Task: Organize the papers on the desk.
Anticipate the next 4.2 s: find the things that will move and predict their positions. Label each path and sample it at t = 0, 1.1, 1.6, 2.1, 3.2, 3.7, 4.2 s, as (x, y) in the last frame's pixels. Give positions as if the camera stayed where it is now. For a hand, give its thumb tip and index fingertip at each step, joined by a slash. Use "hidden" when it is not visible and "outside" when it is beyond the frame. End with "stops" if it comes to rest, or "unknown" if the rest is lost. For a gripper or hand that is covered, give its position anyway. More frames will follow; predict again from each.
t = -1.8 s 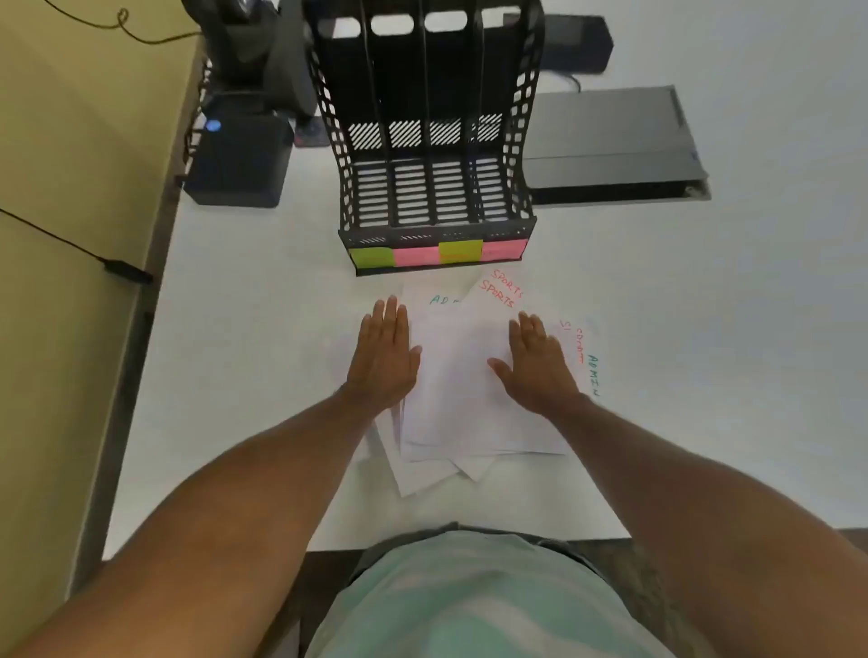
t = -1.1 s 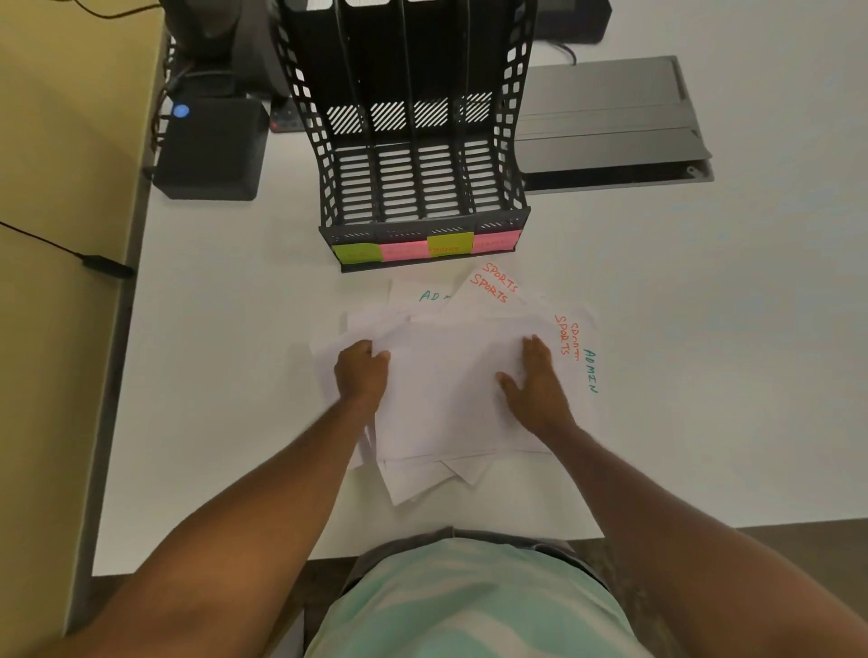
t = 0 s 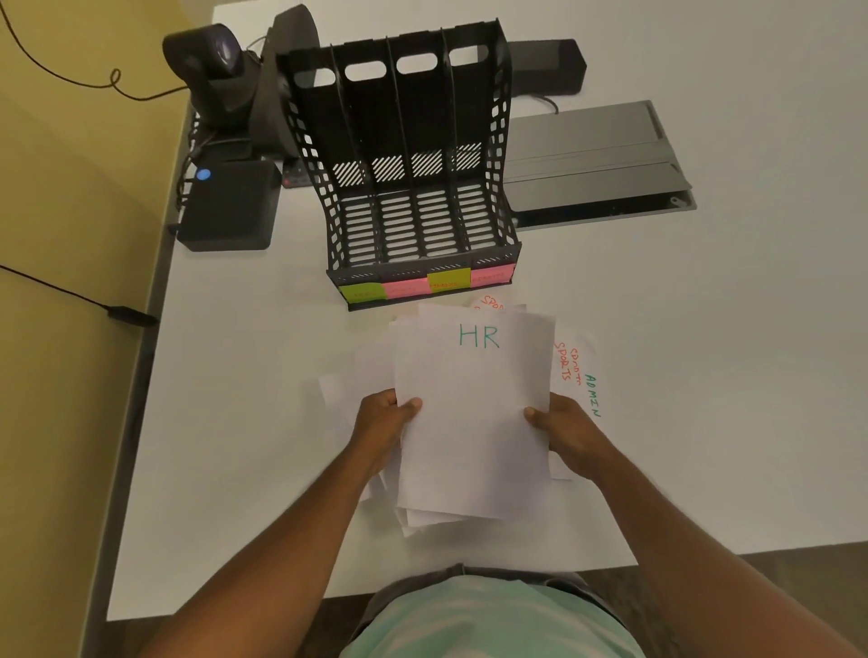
white papers marked HR: (475, 412) hidden (415, 415) (527, 423) (511, 407) (510, 381) (469, 419)
white sheet marked HR: hidden hidden hidden (358, 440) (286, 364) (421, 360) (458, 414)
right hand: (524, 406)/(518, 398) (440, 493)/(438, 434) (449, 452)/(455, 395) (560, 430)/(557, 423) (545, 413)/(547, 401) (497, 408)/(500, 400) (526, 383)/(518, 385)

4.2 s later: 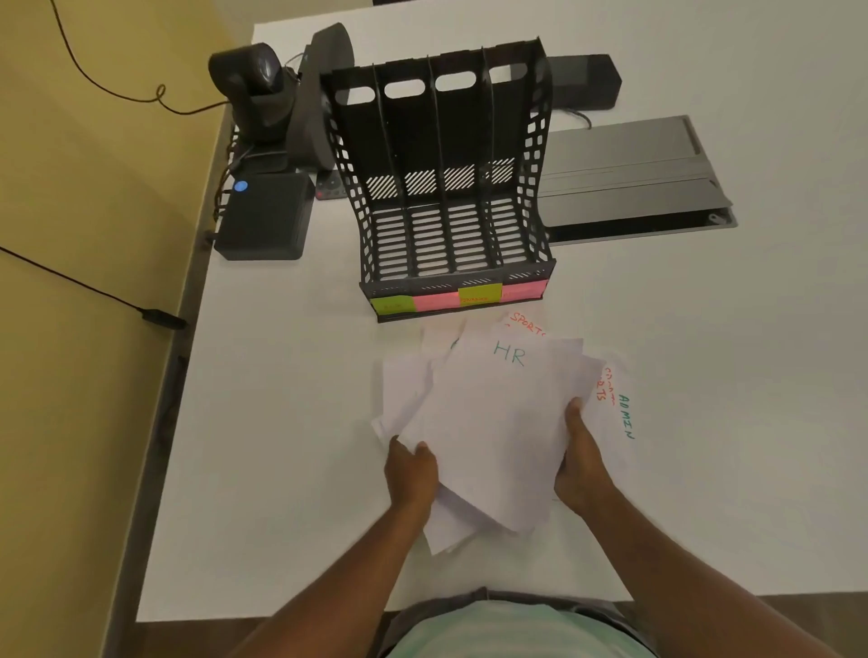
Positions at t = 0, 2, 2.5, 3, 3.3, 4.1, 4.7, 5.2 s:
white papers marked HR: (499, 437) (542, 424) (562, 427) (642, 408) (596, 426) (589, 424) (551, 421) (522, 414)
white papers marked FINANCE: hidden (330, 377) (310, 396) stops
white sheet marked FINANCE: hidden hidden hidden hidden hidden (418, 373) (346, 351) (369, 400)
white papers marked SPORTS: (525, 352) (525, 352) (525, 352) (520, 367) (517, 375) (563, 326) stops
left hand: (424, 447)/(410, 439) (234, 370)/(236, 389) (414, 435)/(388, 420) (547, 485)/(567, 466) (468, 415)/(475, 419) (385, 384)/(383, 390) (304, 358)/(303, 335) (345, 420)/(301, 411)
right hand: (559, 402)/(550, 403) (580, 430)/(583, 427) (603, 433)/(605, 435) (627, 437)/(625, 437) (628, 440)/(628, 444) (620, 444)/(626, 436) (588, 432)/(593, 424) (568, 415)/(566, 406)

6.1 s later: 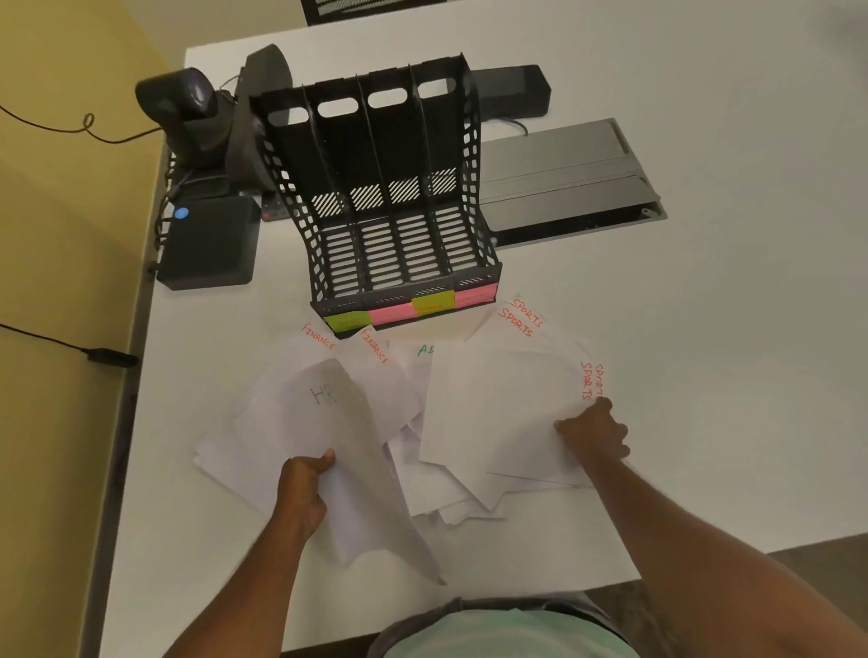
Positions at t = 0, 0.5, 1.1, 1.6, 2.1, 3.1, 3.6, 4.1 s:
white papers marked HR: (353, 468) (354, 461) (393, 469) (375, 468) (371, 483) (396, 480) (386, 483) (356, 462)
white papers marked SPORTS: (509, 414) (479, 408) (484, 395) (544, 360) (552, 287) stops
white papers marked SPORTS: (509, 332) (509, 332) (509, 332) (509, 332) (448, 392) (436, 354) (444, 348) (596, 401)
left hand: (336, 454)/(337, 450) (338, 450)/(339, 444) (357, 460)/(354, 449) (324, 468)/(328, 450) (316, 469)/(324, 446) (346, 469)/(347, 456) (333, 473)/(336, 457) (308, 462)/(311, 440)
right hand: (561, 425)/(593, 411) (560, 422)/(592, 400) (498, 409)/(510, 347) (611, 370)/(609, 364) (541, 402)/(547, 400) (481, 400)/(482, 402) (519, 379)/(523, 396) (648, 376)/(673, 381)

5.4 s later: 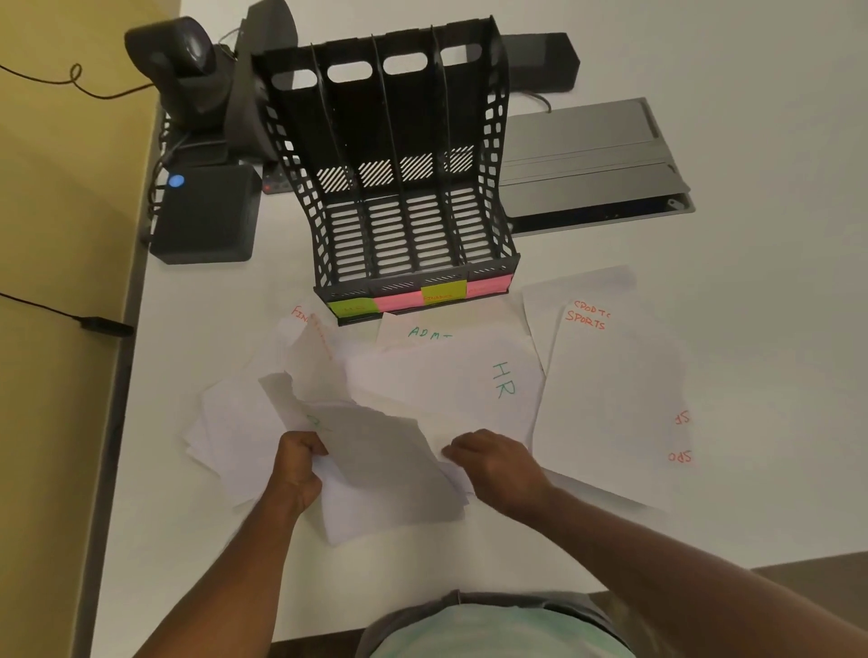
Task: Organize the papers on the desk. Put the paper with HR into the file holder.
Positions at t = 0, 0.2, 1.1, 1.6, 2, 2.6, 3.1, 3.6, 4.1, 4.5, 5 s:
white papers marked HR: (380, 468) (386, 465) (397, 463) (405, 428) (384, 420) (431, 407) (430, 409) (437, 407) (454, 408) (465, 384) (447, 406)
white sheet marked SPORTS: (407, 427) (440, 416) (436, 429) stops
white sheet marked HR: (454, 387) (454, 387) (509, 396) (492, 281) (503, 367) (432, 402) (432, 418) (447, 417) (460, 410) (531, 352) (450, 419)
left hand: (325, 454)/(335, 433) (333, 458)/(340, 439) (344, 452)/(349, 439) (360, 418)/(328, 361) (363, 391)/(380, 378) (381, 374)/(381, 371) (372, 376)/(371, 372) (363, 372)/(367, 370) (386, 384)/(388, 374) (359, 384)/(360, 353) (378, 365)/(359, 333)
right hand: (462, 466)/(448, 447) (476, 382)/(467, 397) (491, 370)/(509, 361) (566, 246)/(554, 229) (475, 239)/(476, 246) (492, 318)/(510, 311) (521, 355)/(522, 354) (527, 349)/(529, 356) (507, 331)/(500, 319) (591, 319)/(587, 308) (501, 350)/(496, 342)

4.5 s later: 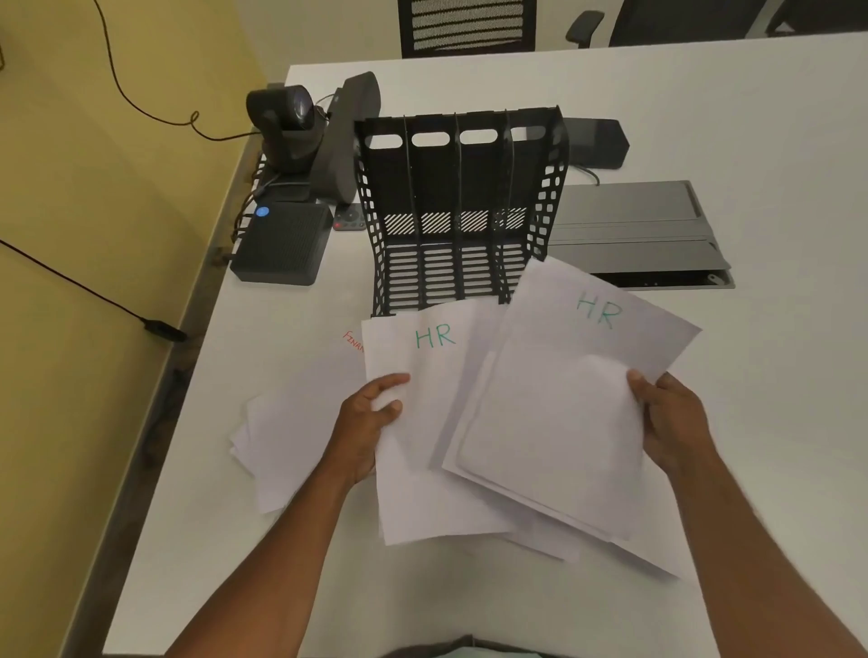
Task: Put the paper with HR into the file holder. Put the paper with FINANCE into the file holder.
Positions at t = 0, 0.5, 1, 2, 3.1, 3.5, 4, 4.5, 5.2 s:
white papers marked HR: (502, 421) (483, 439) (488, 437) (512, 414) (485, 350) (475, 388) (428, 302) (378, 178) (376, 245)
white sheet marked HR: (570, 396) (489, 446) (496, 444) (573, 400) hidden hidden hidden hidden hidden
left hand: (403, 406)/(409, 378) (425, 390)/(411, 359) (414, 377)/(417, 390) (400, 380)/(405, 374) (428, 374)/(419, 350) (447, 413)/(435, 393) (405, 286)/(372, 272) (377, 191)/(397, 208) (368, 285)/(372, 282)
right hand: (628, 375)/(624, 364) (538, 393)/(533, 386) (551, 399)/(548, 391) (631, 379)/(624, 369) (534, 358)/(546, 334) (508, 405)/(520, 376) (484, 336)/(482, 359) (403, 253)/(409, 231) (452, 316)/(447, 315)

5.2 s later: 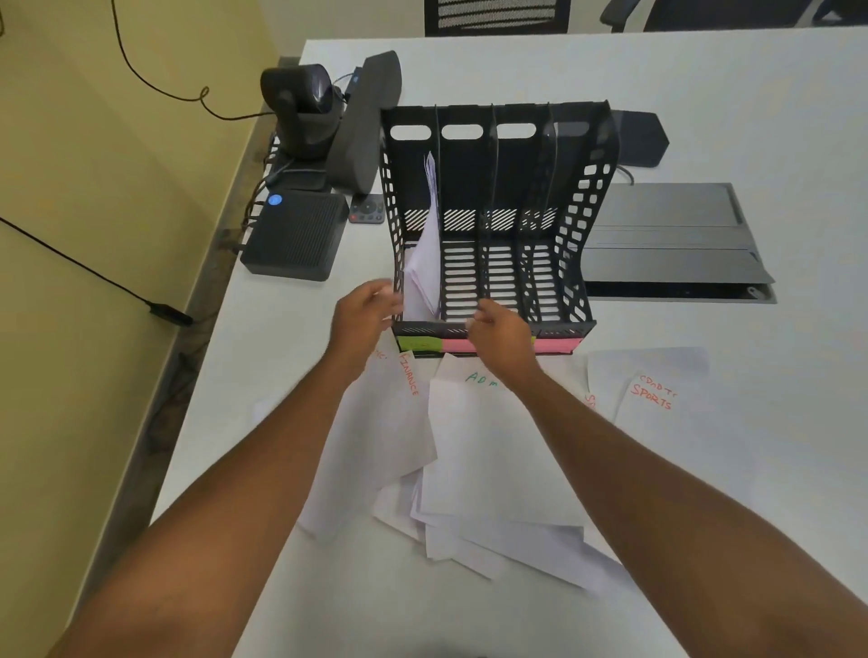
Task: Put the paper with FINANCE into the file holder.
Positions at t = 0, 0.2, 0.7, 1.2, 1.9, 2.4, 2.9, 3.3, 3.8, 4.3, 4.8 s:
white papers marked FINANCE: (364, 434) (350, 434) (350, 437) (356, 439) (337, 408) (471, 445) (497, 462) (514, 456) (497, 472) (494, 450) (488, 415)
left hand: (391, 291)/(394, 287) (342, 397)/(313, 372) (340, 453)/(282, 395) (318, 437)/(290, 419) (275, 400)/(290, 386) (427, 445)/(417, 427) (427, 443)/(422, 441) (415, 435)/(426, 440) (424, 450)/(430, 439) (449, 458)/(445, 429) (446, 422)/(435, 401)
right hand: (479, 327)/(473, 325) (522, 391)/(522, 380) (540, 450)/(541, 432) (520, 455)/(529, 435) (482, 449)/(494, 430) (507, 433)/(520, 415) (554, 465)/(556, 457) (574, 461)/(574, 454) (557, 437)/(555, 439) (532, 435)/(547, 403) (524, 435)/(529, 408)

